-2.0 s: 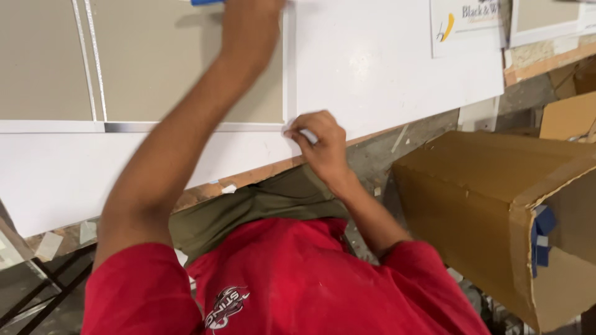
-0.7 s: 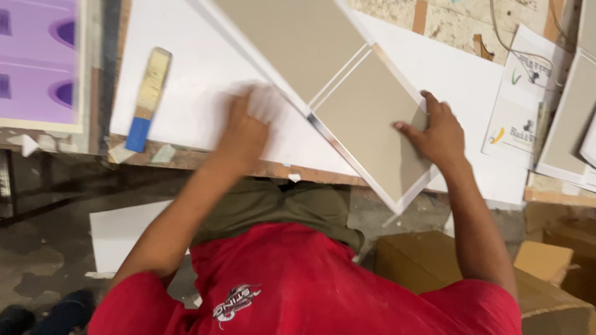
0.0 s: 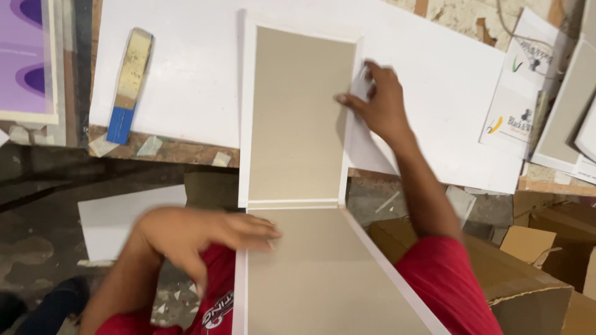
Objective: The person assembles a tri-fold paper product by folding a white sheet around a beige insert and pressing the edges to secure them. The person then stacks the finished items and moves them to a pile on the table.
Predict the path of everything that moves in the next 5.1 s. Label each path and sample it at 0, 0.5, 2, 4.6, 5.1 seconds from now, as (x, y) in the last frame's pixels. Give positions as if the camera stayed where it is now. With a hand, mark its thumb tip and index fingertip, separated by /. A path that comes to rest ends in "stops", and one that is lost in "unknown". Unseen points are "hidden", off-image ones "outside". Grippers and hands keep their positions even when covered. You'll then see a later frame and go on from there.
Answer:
beige board cover with white folded edges: (294, 204) (297, 202) (302, 205) (373, 73) (373, 73)
flat folding tool with blue handle: (129, 86) (129, 86) (129, 86) hidden (192, 104)
left hand: (237, 237)/(270, 205) (242, 27)/(240, 28) (228, 73)/(237, 54) unknown
right hand: (342, 101)/(364, 67) (327, 80)/(352, 28) (300, 74)/(305, 29) (262, 69)/(262, 36) (262, 72)/(259, 36)

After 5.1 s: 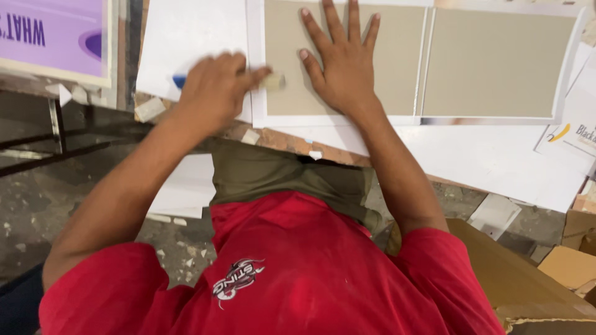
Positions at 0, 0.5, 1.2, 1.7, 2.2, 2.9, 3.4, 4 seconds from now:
flat folding tool with blue handle: (231, 81) (238, 37) outside outside stops
left hand: (242, 82)/(265, 67) (257, 34)/(275, 17) unknown
right hand: (305, 52)/(306, 13) (311, 45)/(309, 9) (314, 35)/(317, 6) (263, 6)/outside (260, 11)/outside (255, 13)/outside stops

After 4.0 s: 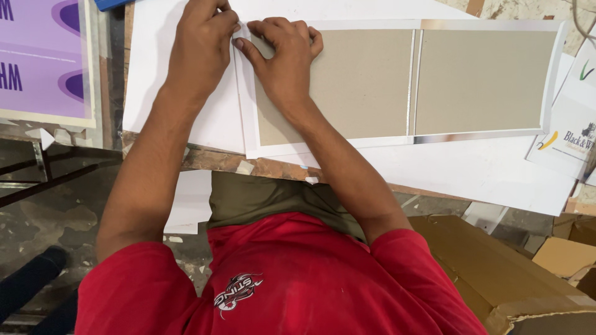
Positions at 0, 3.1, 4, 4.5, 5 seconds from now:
flat folding tool with blue handle: (114, 3) (219, 160) (146, 49) stops
left hand: (230, 28)/(232, 28) (233, 149)/(244, 124) (294, 56)/(290, 37) unknown
right hand: (239, 42)/(251, 28) (248, 58)/outside (398, 57)/(407, 35) (367, 84)/(375, 68) (348, 127)/(349, 95)

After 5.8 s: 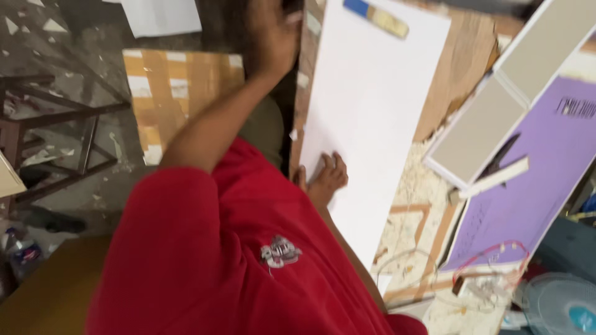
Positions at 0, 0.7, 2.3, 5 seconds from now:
stool with tan taped square seat: (182, 100) (159, 115) hidden hidden
left hand: (265, 11)/outside (121, 87)/(110, 90) unknown
right hand: (304, 167)/(326, 155) (323, 167)/(338, 157) outside outside

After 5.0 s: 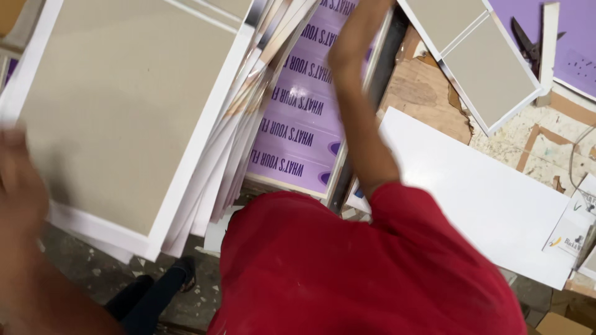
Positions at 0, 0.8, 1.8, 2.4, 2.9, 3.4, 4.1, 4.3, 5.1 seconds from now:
beige board cover with white folded edges: (140, 93) (152, 107) (175, 129) (368, 128) (446, 201) (457, 210) (471, 221) (452, 213) hidden
stack of white-edged beige covers: (163, 102) (167, 119) (177, 145) (338, 131) (450, 187) (466, 209) (492, 214) (471, 206) (497, 218)
left hand: (27, 134)/(37, 139) (130, 35)/(81, 73) (171, 73)/(184, 37) (363, 134)/(366, 80) (423, 209)/(453, 187) (455, 214)/(486, 207) (472, 207)/(507, 203) (464, 210)/(498, 201) (455, 205)/(492, 189)
right hand: (359, 8)/outside (227, 91)/(245, 62) (252, 148)/(250, 125) (395, 162)/(370, 124) (469, 201)/(455, 172) (499, 222)/(489, 196) (482, 248)/(481, 251) (503, 257)/(482, 248) unknown

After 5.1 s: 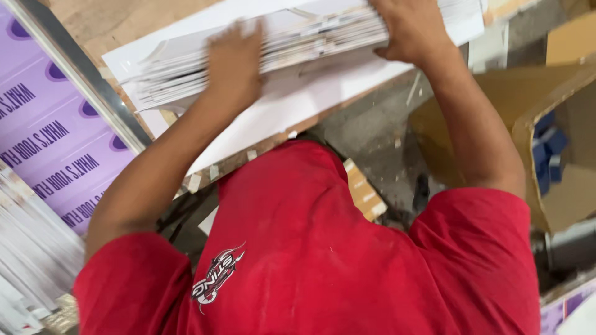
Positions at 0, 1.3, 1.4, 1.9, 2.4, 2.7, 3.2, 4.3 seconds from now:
stack of white-edged beige covers: (312, 42) (341, 40) (344, 38) (347, 41) (339, 12) (344, 27) (338, 36) (308, 67)
left hand: (260, 75)/(260, 25) (246, 98)/(228, 72) (239, 100)/(217, 70) (235, 108)/(185, 76) (236, 90)/(208, 68) (234, 99)/(209, 83) (237, 107)/(202, 77) (201, 89)/(187, 104)

